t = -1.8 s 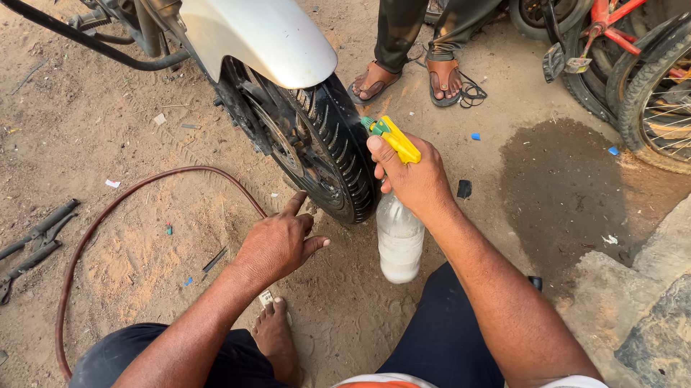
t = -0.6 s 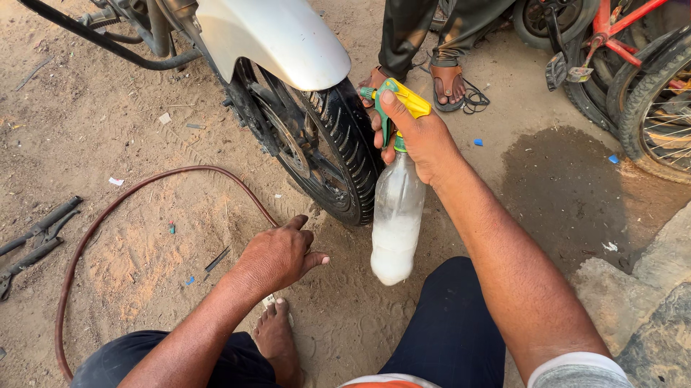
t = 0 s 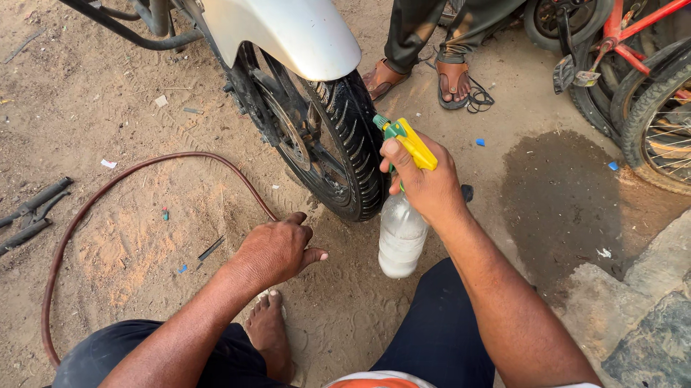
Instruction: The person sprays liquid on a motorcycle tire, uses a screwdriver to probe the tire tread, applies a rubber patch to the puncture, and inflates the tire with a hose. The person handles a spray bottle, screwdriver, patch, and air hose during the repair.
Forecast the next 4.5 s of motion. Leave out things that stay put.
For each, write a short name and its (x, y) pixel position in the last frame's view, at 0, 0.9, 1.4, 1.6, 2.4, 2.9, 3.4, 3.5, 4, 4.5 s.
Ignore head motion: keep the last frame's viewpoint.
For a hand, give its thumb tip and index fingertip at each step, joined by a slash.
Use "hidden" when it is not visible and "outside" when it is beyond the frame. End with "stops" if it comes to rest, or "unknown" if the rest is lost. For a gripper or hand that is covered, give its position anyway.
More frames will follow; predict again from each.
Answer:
clear spray bottle with yellow and green trigger: (403, 211) (386, 301) (375, 299) (438, 249) outside outside outside stops
left hand: (326, 256)/(298, 243) (338, 261)/(309, 251) (325, 270)/(302, 252) (326, 271)/(309, 248) (303, 250)/(306, 226) (304, 251)/(307, 229) (304, 252)/(306, 232) (310, 258)/(313, 238) (329, 270)/(330, 248) (337, 272)/(331, 250)
right hand: (388, 140)/(386, 155) (389, 248)/(386, 248) (398, 233)/(393, 241) (510, 213)/(498, 207) outside outside outside outside outside outside

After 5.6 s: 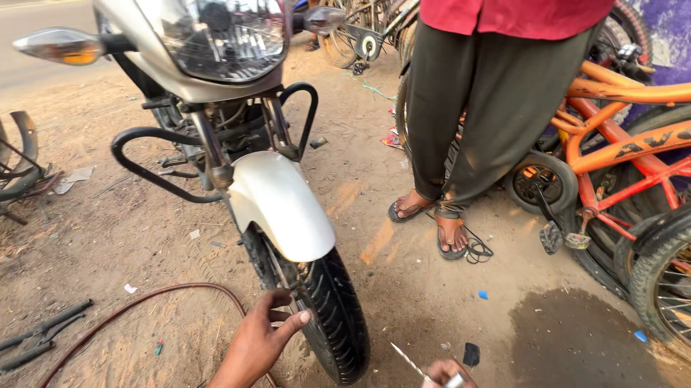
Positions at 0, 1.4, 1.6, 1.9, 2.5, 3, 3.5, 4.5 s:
metal T-handle spiral reamer: (437, 378) (370, 288) (372, 286) (373, 286) (385, 295) (389, 287) (377, 287) (363, 261)
left hand: (308, 315)/(285, 298) (349, 296)/(317, 262) (349, 295)/(316, 261) (349, 296)/(318, 261) (359, 307)/(346, 263) (359, 311)/(358, 274) stops
right hand: (424, 373)/(423, 349) (375, 296)/(374, 279) (376, 295)/(375, 279) (375, 294)/(373, 278) (394, 315)/(393, 303) (393, 303)/(391, 291) (378, 298)/(377, 284) (373, 274)/(372, 265)

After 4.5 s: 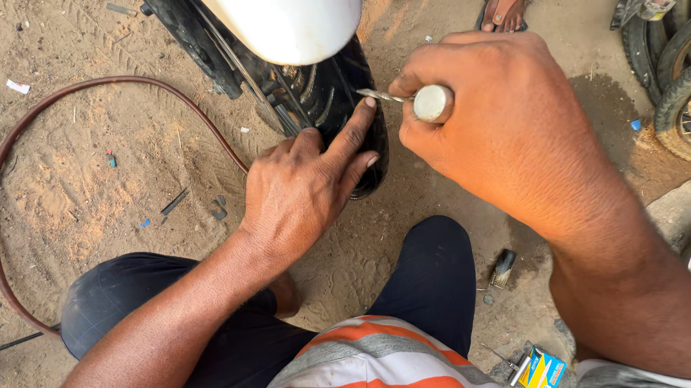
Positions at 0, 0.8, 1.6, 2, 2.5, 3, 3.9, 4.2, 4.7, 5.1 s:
metal T-handle spiral reamer: (421, 102) (419, 86) (452, 158) (421, 123) (433, 111) (468, 161) (504, 233) (512, 240) (513, 231) (503, 212)
left hand: (370, 162)/(368, 102) (356, 170)/(347, 126) (378, 186)/(362, 162) (368, 155)/(345, 158) (340, 135)/(313, 147) (295, 116)/(286, 60) (325, 170)/(371, 121) (329, 164)/(373, 126) (333, 151)/(383, 124) (343, 150)/(387, 110)
right hand: (407, 109)/(408, 88) (410, 125)/(424, 117) (443, 184)/(439, 164) (413, 139)/(409, 118) (424, 136)/(418, 99) (454, 150)/(406, 103) (461, 161)/(414, 113) (431, 170)/(411, 126) (472, 162)/(425, 125) (404, 133)/(387, 98)

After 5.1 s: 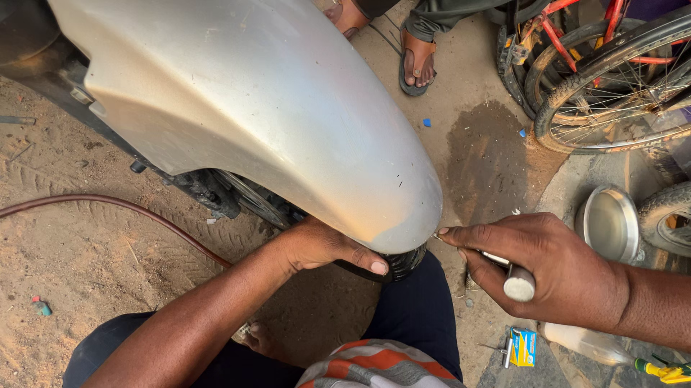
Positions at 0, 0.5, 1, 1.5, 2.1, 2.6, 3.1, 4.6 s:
metal T-handle spiral reamer: (512, 272) (505, 259) (487, 244) (497, 237) (463, 224) stops
metal T-handle plug insertion needle: (507, 352) (507, 352) (507, 352) (507, 352) (507, 352) (507, 352) (510, 361) (441, 332)
yellow and blue cardboard box: (524, 348) (524, 348) (524, 348) (524, 348) (524, 348) (524, 348) (524, 348) (493, 313)
left hand: (380, 267)/(390, 210) (376, 259)/(386, 207) (366, 246)/(366, 185) (369, 269)/(347, 189) (372, 285)/(342, 281) (412, 342)/(371, 347) (429, 328)/(420, 316) (477, 330)/(446, 292)
right hand: (462, 263)/(433, 234) (492, 254)/(438, 223) (460, 248)/(431, 217) (475, 261)/(457, 203) (500, 267)/(510, 238) (450, 361)/(459, 346) (490, 365)/(485, 356) (492, 334)/(515, 294)

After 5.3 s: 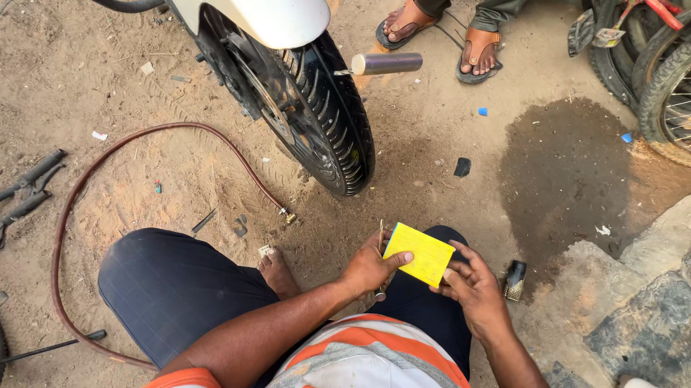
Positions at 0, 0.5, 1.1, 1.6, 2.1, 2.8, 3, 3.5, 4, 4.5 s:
metal T-handle plug insertion needle: (380, 269) (378, 268) (375, 264) (382, 268) (393, 259) (397, 262) (395, 262) (399, 260) (402, 268) (402, 269)
full sheet of brown tire plug strips: hidden hidden hidden hidden (501, 265) (483, 274) (487, 271) (482, 280) (449, 273) hidden
left hand: (413, 254)/(398, 239) (414, 256)/(405, 245) (404, 244)/(397, 233) (415, 253)/(409, 238) (407, 245)/(403, 237) (412, 247)/(411, 237) (412, 248)/(411, 241) (418, 254)/(419, 241) (416, 248)/(423, 244) (417, 251)/(420, 247)
right hand: (449, 271)/(454, 245) (458, 275)/(465, 238) (448, 260)/(454, 254) (457, 258)/(456, 253) (530, 271)/(534, 262) (512, 280)/(510, 274) (517, 280)/(513, 269) (504, 279)/(499, 271) (465, 280)/(462, 270) (482, 267)/(485, 262)

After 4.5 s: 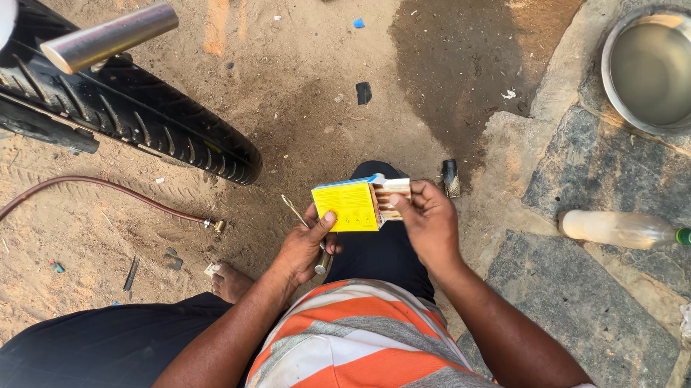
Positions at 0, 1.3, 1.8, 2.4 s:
yellow and blue cardboard box: (345, 206) (547, 282) (543, 293) (543, 293)
white sheet with spaced brown plug strips: (393, 199) (530, 299) (523, 307) (366, 197)
left hand: (332, 214)/(339, 204) (347, 223)/(355, 225) (354, 237)/(358, 241) (351, 203)/(358, 198)
right hand: (395, 198)/(396, 192) (555, 301)/(552, 296) (549, 304)/(543, 308) (383, 196)/(386, 176)

